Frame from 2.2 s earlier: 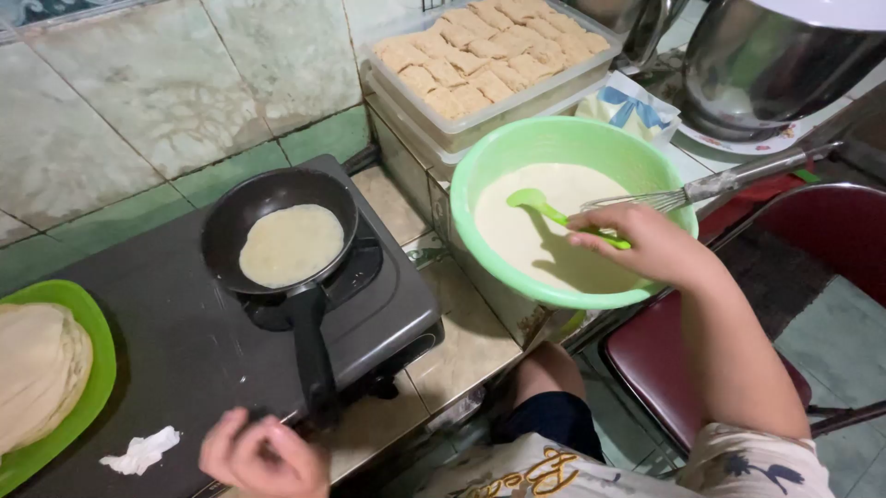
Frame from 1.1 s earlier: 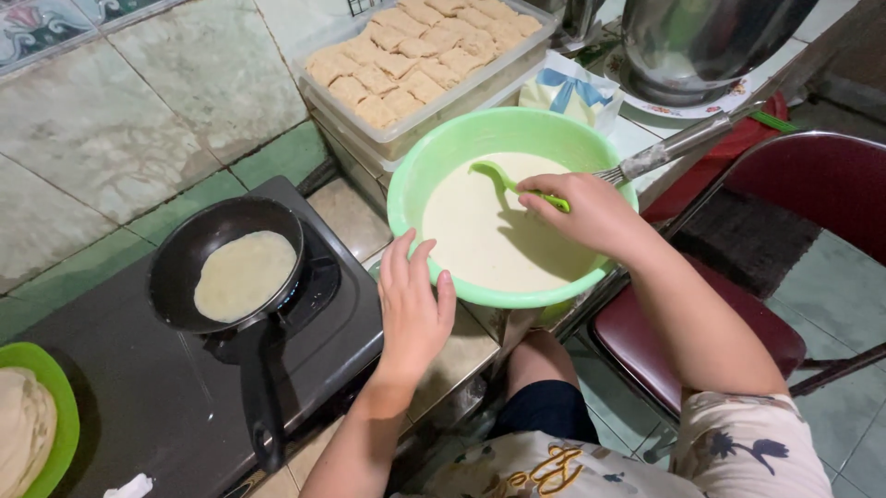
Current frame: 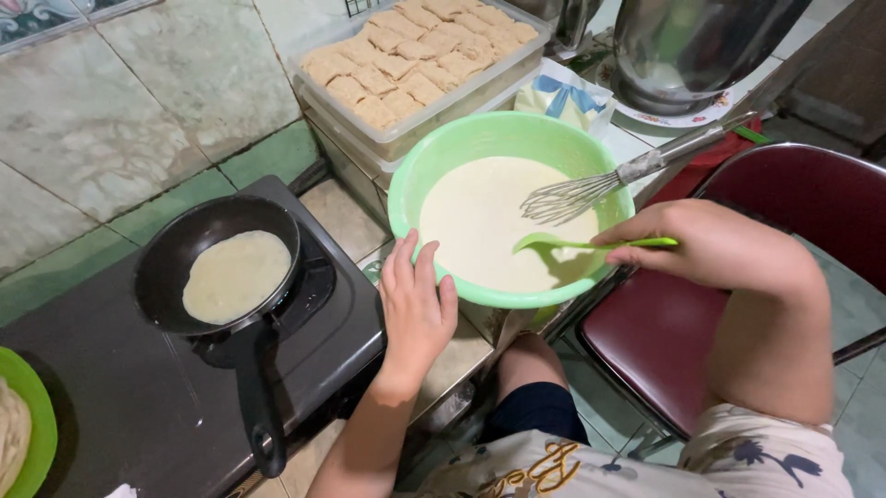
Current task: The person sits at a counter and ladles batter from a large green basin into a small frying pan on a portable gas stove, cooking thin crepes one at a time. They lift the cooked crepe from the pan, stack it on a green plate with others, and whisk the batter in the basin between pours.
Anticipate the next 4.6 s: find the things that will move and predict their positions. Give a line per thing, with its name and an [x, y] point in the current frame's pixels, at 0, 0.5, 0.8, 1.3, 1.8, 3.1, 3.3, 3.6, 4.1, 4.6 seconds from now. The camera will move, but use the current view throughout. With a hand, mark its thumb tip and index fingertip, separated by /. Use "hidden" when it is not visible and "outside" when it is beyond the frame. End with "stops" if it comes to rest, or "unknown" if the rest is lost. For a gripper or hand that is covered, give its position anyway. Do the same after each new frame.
green plastic ladle: [588, 246] [602, 234] [599, 245] [515, 245] [517, 199] [559, 245] [572, 246] [586, 237] [600, 242] [522, 250]
right hand: [609, 266]/[593, 240] [590, 244]/[596, 234] [580, 233]/[585, 242] [526, 256]/[514, 245] [522, 210]/[517, 198] [568, 275]/[555, 250] [585, 275]/[569, 250] [601, 267]/[585, 244] [592, 246]/[593, 239] [538, 256]/[525, 249]

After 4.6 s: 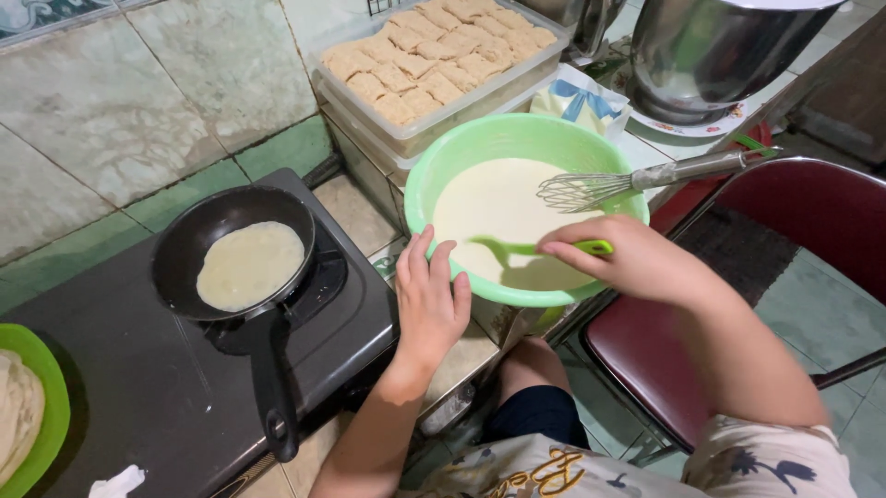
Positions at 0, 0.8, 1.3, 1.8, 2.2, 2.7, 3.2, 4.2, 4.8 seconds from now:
green plastic ladle: [537, 249] [520, 226] [560, 265] [593, 241] [618, 246] [631, 241] [617, 279] [626, 276] [626, 274]
metal balloon whisk: [652, 177] [652, 177] [652, 177] [652, 177] [556, 189] [571, 131] [563, 161] [497, 155] [523, 149]
left hand: [463, 273]/[449, 241] [465, 272]/[451, 242] [466, 274]/[452, 242] [504, 226]/[498, 179] [583, 195]/[589, 191] [579, 122]/[571, 97] [595, 108]/[576, 147] [509, 91]/[502, 124] [560, 121]/[548, 122]
right hand: [553, 255]/[541, 248] [537, 252]/[520, 225] [596, 291]/[571, 265] [635, 250]/[614, 238] [644, 256]/[622, 238] [651, 260]/[642, 251] [657, 304]/[642, 304] [672, 288]/[652, 291] [666, 284]/[648, 290]

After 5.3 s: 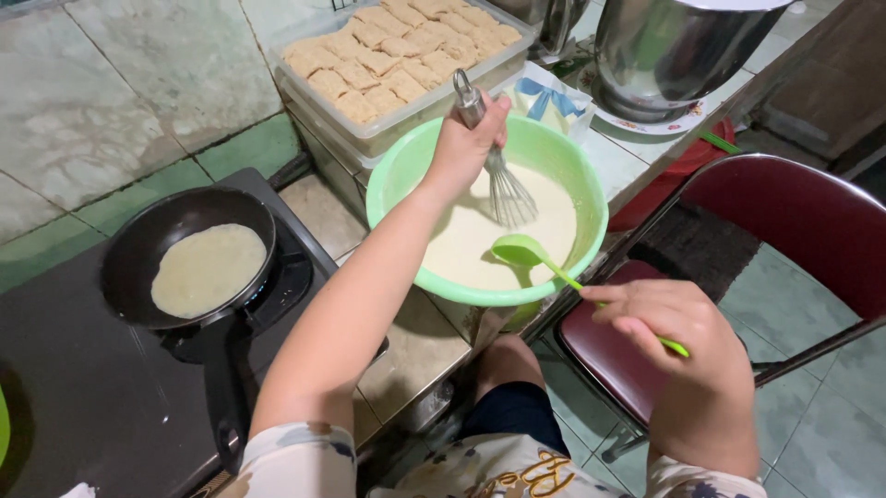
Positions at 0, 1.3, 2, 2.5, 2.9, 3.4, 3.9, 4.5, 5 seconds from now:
green plastic ladle: [581, 289] [577, 286] [576, 285] [579, 283] [581, 283] [590, 266] [612, 245] [608, 250] [582, 274]
metal balloon whisk: [489, 147] [515, 146] [489, 137] [476, 146] [494, 143] [481, 179] [508, 188] [438, 145] [488, 139]
left hand: [508, 103]/[493, 122] [538, 111]/[522, 123] [513, 101]/[499, 115] [501, 93]/[492, 105] [525, 123]/[515, 118] [509, 133]/[498, 140] [515, 141]/[505, 157] [466, 99]/[455, 109] [520, 112]/[504, 121]
right hand: [614, 319]/[611, 317] [612, 319]/[607, 314] [609, 316]/[607, 312] [610, 316]/[610, 311] [614, 313]/[617, 315] [614, 289]/[611, 290] [629, 263]/[624, 263] [633, 266]/[625, 270] [609, 301]/[609, 302]

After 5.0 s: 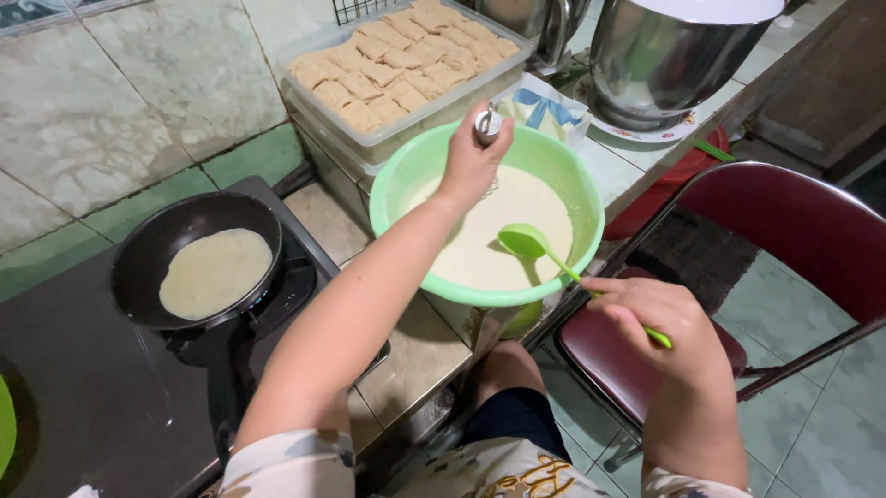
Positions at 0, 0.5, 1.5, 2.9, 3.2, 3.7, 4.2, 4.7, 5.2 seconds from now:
green plastic ladle: [577, 279] [579, 288] [594, 285] [601, 278] [601, 280] [577, 298] [606, 301] [601, 295] [604, 275]
metal balloon whisk: [485, 149] [522, 163] [500, 150] [457, 184] [456, 164] [526, 160] [461, 179] [463, 169] [501, 176]
left hand: [515, 123]/[500, 132] [545, 122]/[532, 146] [526, 122]/[515, 118] [483, 142]/[473, 153] [491, 133]/[481, 119] [543, 119]/[535, 138] [485, 132]/[477, 147] [498, 144]/[486, 144] [539, 162]/[525, 160]
right hand: [604, 306]/[604, 306] [606, 320]/[605, 317] [629, 309]/[622, 312] [644, 292]/[631, 302] [641, 295]/[628, 305] [612, 322]/[607, 322] [666, 331]/[646, 325] [652, 316]/[639, 322] [639, 292]/[633, 302]

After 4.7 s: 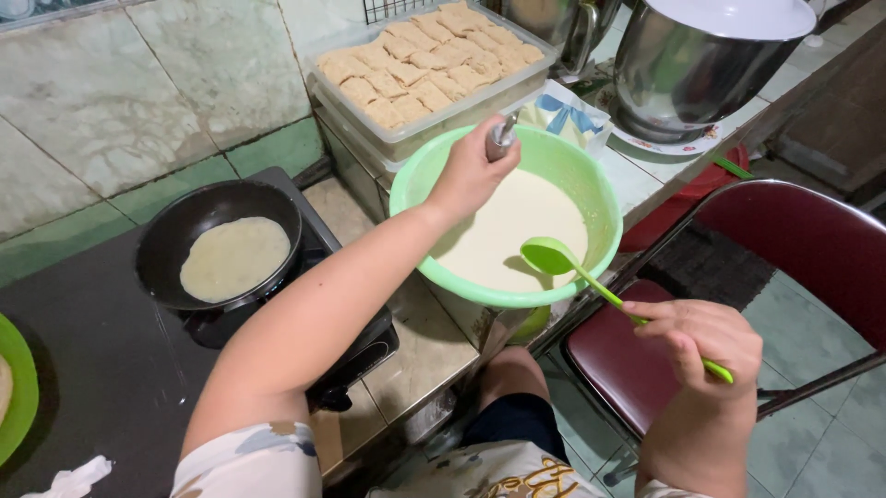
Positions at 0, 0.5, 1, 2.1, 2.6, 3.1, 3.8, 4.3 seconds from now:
green plastic ladle: [615, 300] [620, 279] [592, 290] [617, 290] [611, 292] [592, 267] [551, 274] [537, 272]
metal balloon whisk: [482, 169] [520, 177] [572, 153] [636, 185] [647, 178] [616, 192] stops
left hand: [519, 145]/[507, 145] [559, 165]/[544, 162] [614, 122]/[602, 104] [710, 188]/[677, 160] [693, 193]/[664, 142] [567, 139]/[574, 146] [498, 162]/[499, 166] [448, 207]/[456, 204]
right hand: [666, 324]/[652, 329] [654, 300]/[647, 309] [607, 330]/[608, 323] [616, 330]/[621, 322] [610, 326]/[616, 318] [607, 309]/[608, 293] [580, 304]/[576, 290] [573, 294]/[567, 277]

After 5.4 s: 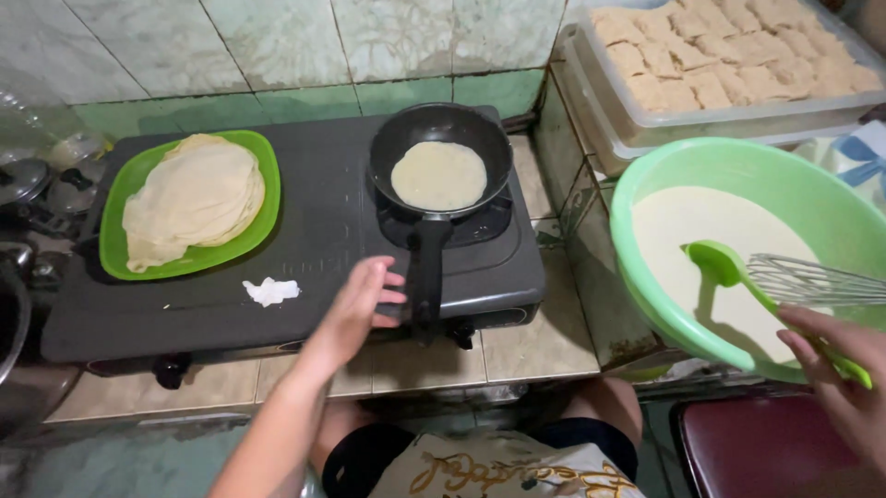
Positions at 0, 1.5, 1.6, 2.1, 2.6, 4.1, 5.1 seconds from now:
green plastic ladle: [770, 304] [714, 321] [713, 321] [715, 312] stops
small black frying pan: [439, 177] [440, 173] [441, 173] [440, 173] [433, 158] [96, 92] [496, 152]
thin round crepe: [439, 176] [439, 176] [439, 176] [440, 170] [430, 156] [222, 182] [222, 182]
left hand: [381, 267]/[391, 262] [440, 246]/[442, 259] [441, 245]/[442, 259] [442, 242]/[442, 258] [432, 241]/[433, 257] [119, 274]/[87, 262] [437, 299]/[445, 294]
right hand: [783, 339]/[782, 307] [729, 353]/[746, 309] [727, 354]/[744, 306] [719, 360]/[761, 301] unknown

